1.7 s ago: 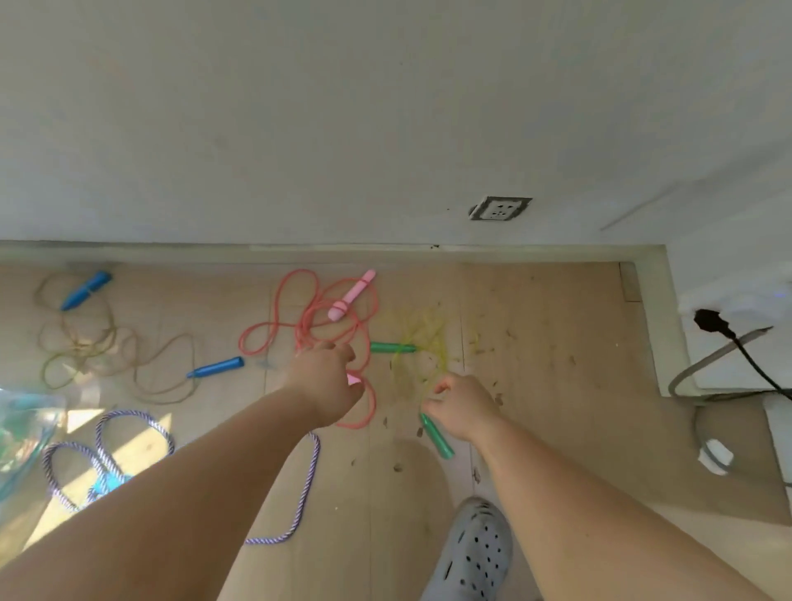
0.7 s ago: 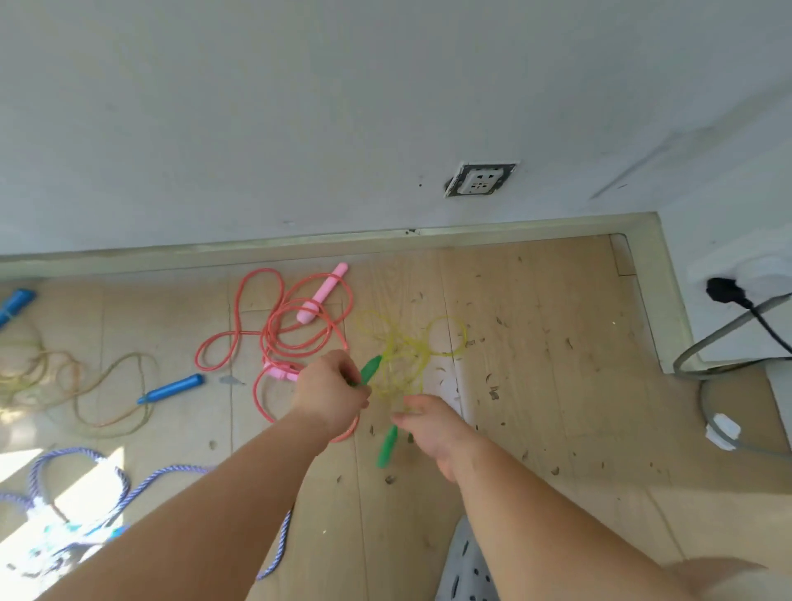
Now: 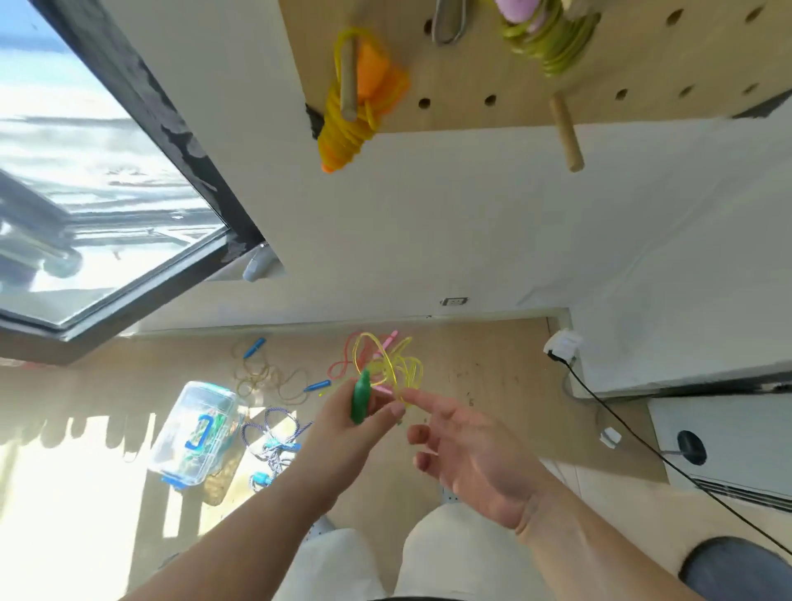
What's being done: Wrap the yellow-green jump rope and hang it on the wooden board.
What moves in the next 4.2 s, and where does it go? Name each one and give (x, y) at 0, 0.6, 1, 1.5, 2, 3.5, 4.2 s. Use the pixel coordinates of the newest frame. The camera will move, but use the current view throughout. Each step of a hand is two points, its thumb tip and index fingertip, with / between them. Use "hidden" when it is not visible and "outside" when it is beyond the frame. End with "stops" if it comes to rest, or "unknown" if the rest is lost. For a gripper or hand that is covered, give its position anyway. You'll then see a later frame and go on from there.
yellow jump rope with green handles: (371, 382) (513, 448) (434, 473) (320, 544) (429, 445) (418, 519) (282, 304)
left hand: (405, 416)/(390, 406) (536, 502)/(541, 469) (458, 522)/(446, 508) (345, 554)/(314, 514) (329, 463)/(337, 450) (460, 587)/(443, 543) (282, 384)/(264, 365)
right hand: (422, 417)/(398, 394) (575, 454)/(548, 428) (560, 456)/(523, 453) (542, 454)/(563, 390) (555, 387)/(502, 402) (447, 523)/(448, 471) (634, 551)/(640, 488)

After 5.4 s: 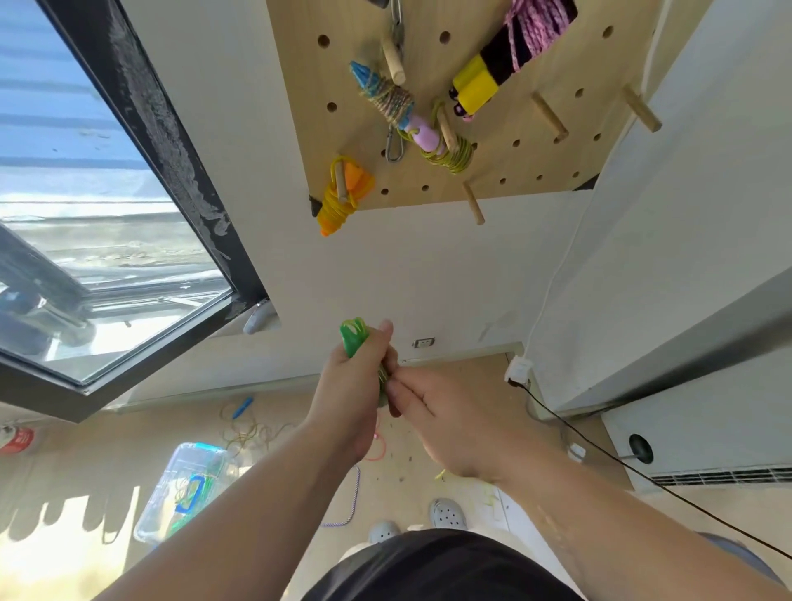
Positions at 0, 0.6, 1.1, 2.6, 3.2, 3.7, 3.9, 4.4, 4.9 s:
yellow jump rope with green handles: (359, 340) (454, 367) (599, 415) (677, 404) (738, 445) (682, 439) (679, 395) (701, 384) (723, 487)
left hand: (389, 321)/(389, 356) (440, 318)/(472, 346) (618, 439)/(593, 395) (694, 425)/(665, 420) (791, 485)/(740, 449) (706, 464)/(665, 444) (684, 410)/(653, 409) (729, 399)/(681, 407) (752, 522)/(722, 487)
right hand: (387, 382)/(396, 419) (481, 366)/(456, 359) (608, 391)/(590, 396) (715, 412)/(720, 415) (726, 446)/(732, 466) (694, 406)/(701, 431) (717, 403)/(716, 427) (733, 399)/(738, 432) (697, 439)/(709, 447)

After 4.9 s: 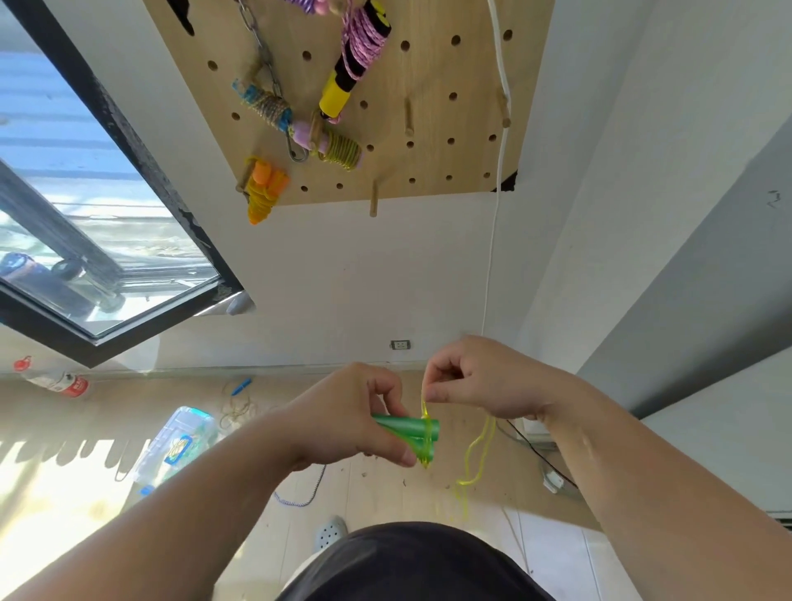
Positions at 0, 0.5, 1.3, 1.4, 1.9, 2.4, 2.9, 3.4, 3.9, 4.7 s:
yellow jump rope with green handles: (413, 434) (404, 400) (408, 411) (405, 419) (384, 345) (388, 325) (414, 426) (386, 360) (396, 329) (411, 414)
left hand: (415, 463)/(392, 426) (413, 431)/(382, 402) (409, 438)/(386, 402) (407, 447)/(386, 411) (402, 366)/(364, 354) (392, 346)/(366, 335) (417, 451)/(405, 418) (396, 373)/(369, 365) (389, 333)/(366, 346) (408, 419)/(396, 409)
right hand: (421, 394)/(427, 402) (410, 354)/(416, 369) (413, 379)/(419, 385) (402, 377)/(412, 383) (406, 353)/(394, 358) (417, 367)/(416, 382) (418, 400)/(416, 400) (403, 361)/(397, 368) (430, 359)/(428, 370) (401, 385)/(412, 395)

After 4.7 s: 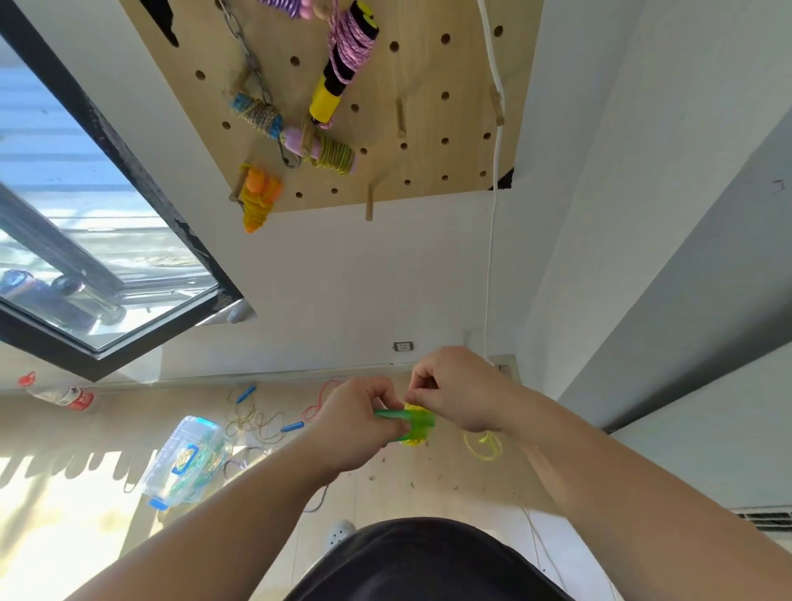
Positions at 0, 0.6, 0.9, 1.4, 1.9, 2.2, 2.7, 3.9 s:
yellow jump rope with green handles: (413, 424) (398, 342) (414, 354) (417, 419) (389, 338) (412, 339) (406, 393) (428, 439)
left hand: (410, 429)/(397, 419) (383, 348)/(367, 361) (401, 360)/(387, 366) (412, 415)/(398, 413) (374, 342)/(365, 353) (394, 340)/(383, 353) (401, 388)/(387, 388) (420, 422)/(409, 419)
right hand: (402, 394)/(414, 403) (418, 369)/(423, 382) (433, 380)/(428, 389) (419, 390)/(424, 403) (420, 378)/(402, 365) (440, 374)/(435, 392) (407, 369)/(413, 378) (429, 394)/(435, 400)

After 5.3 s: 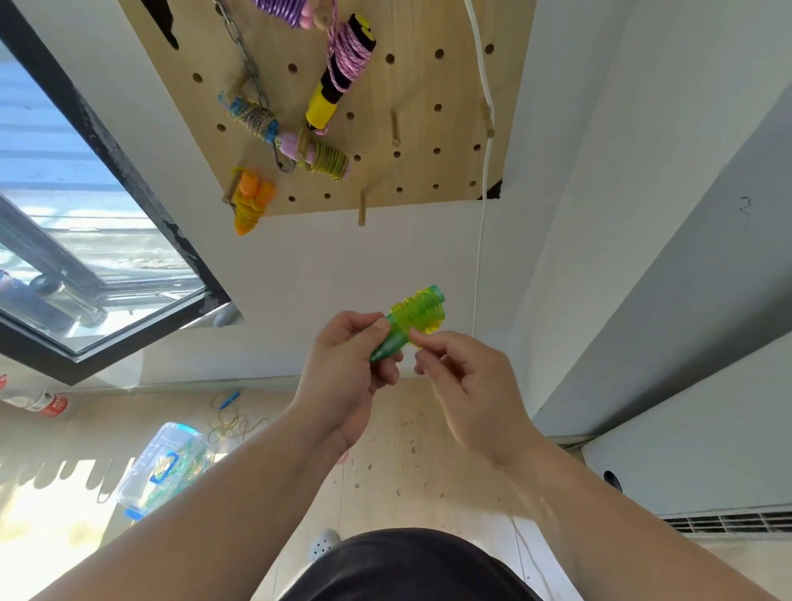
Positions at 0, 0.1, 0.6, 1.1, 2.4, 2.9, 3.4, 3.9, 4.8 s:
yellow jump rope with green handles: (413, 317) (415, 310) (440, 438) (378, 377) (350, 372) (304, 350) (275, 341) (256, 307) (270, 302)
left hand: (382, 324)/(385, 326) (384, 319)/(390, 323) (418, 413)/(405, 413) (377, 370)/(362, 370) (350, 336)/(363, 356) (311, 317)/(328, 334) (290, 315)/(280, 326) (278, 305)/(273, 308) (265, 311)/(272, 303)
right hand: (423, 352)/(408, 336) (429, 353)/(422, 348) (430, 401)/(432, 412) (389, 362)/(387, 374) (400, 360)/(394, 357) (327, 328)/(327, 333) (290, 326)/(285, 322) (271, 299)/(264, 284) (296, 307)/(292, 310)

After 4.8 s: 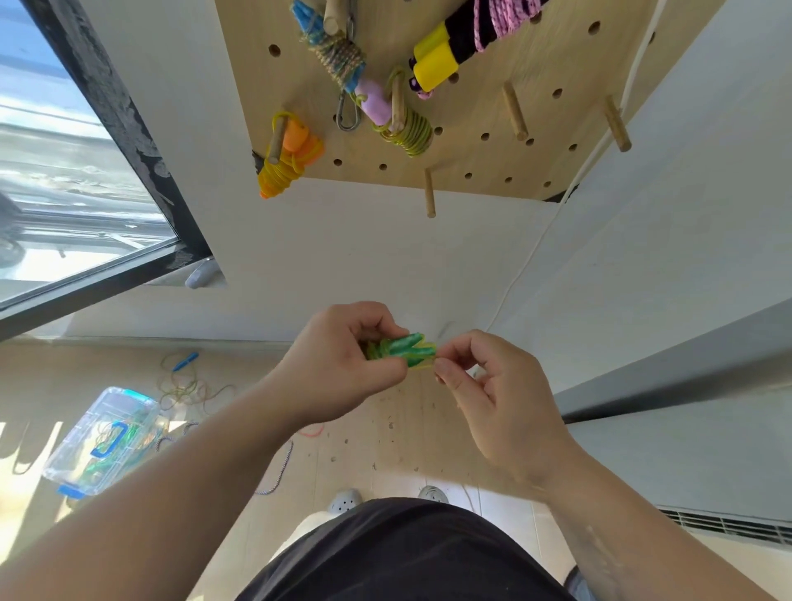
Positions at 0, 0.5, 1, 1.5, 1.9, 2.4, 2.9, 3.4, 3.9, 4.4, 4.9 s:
yellow jump rope with green handles: (401, 351) (388, 359) (413, 358) (389, 349) (401, 374) (409, 364) (411, 365) (407, 381) (386, 361) (390, 358) (406, 356)
left hand: (399, 365)/(401, 350) (385, 372)/(381, 362) (418, 354)/(406, 357) (399, 359)/(393, 329) (402, 389)/(396, 358) (412, 337)/(420, 352) (415, 334)/(409, 341) (410, 346)/(409, 354) (387, 331)/(385, 338) (405, 319)/(412, 331) (401, 311)/(437, 338)
right hand: (436, 361)/(433, 366) (430, 372)/(430, 380) (447, 338)/(442, 337) (431, 346)/(429, 354) (420, 368)/(433, 352) (414, 345)/(442, 318) (416, 339)/(429, 300) (414, 355)/(437, 287) (397, 363)/(444, 268) (415, 351)/(426, 315) (439, 331)/(435, 350)

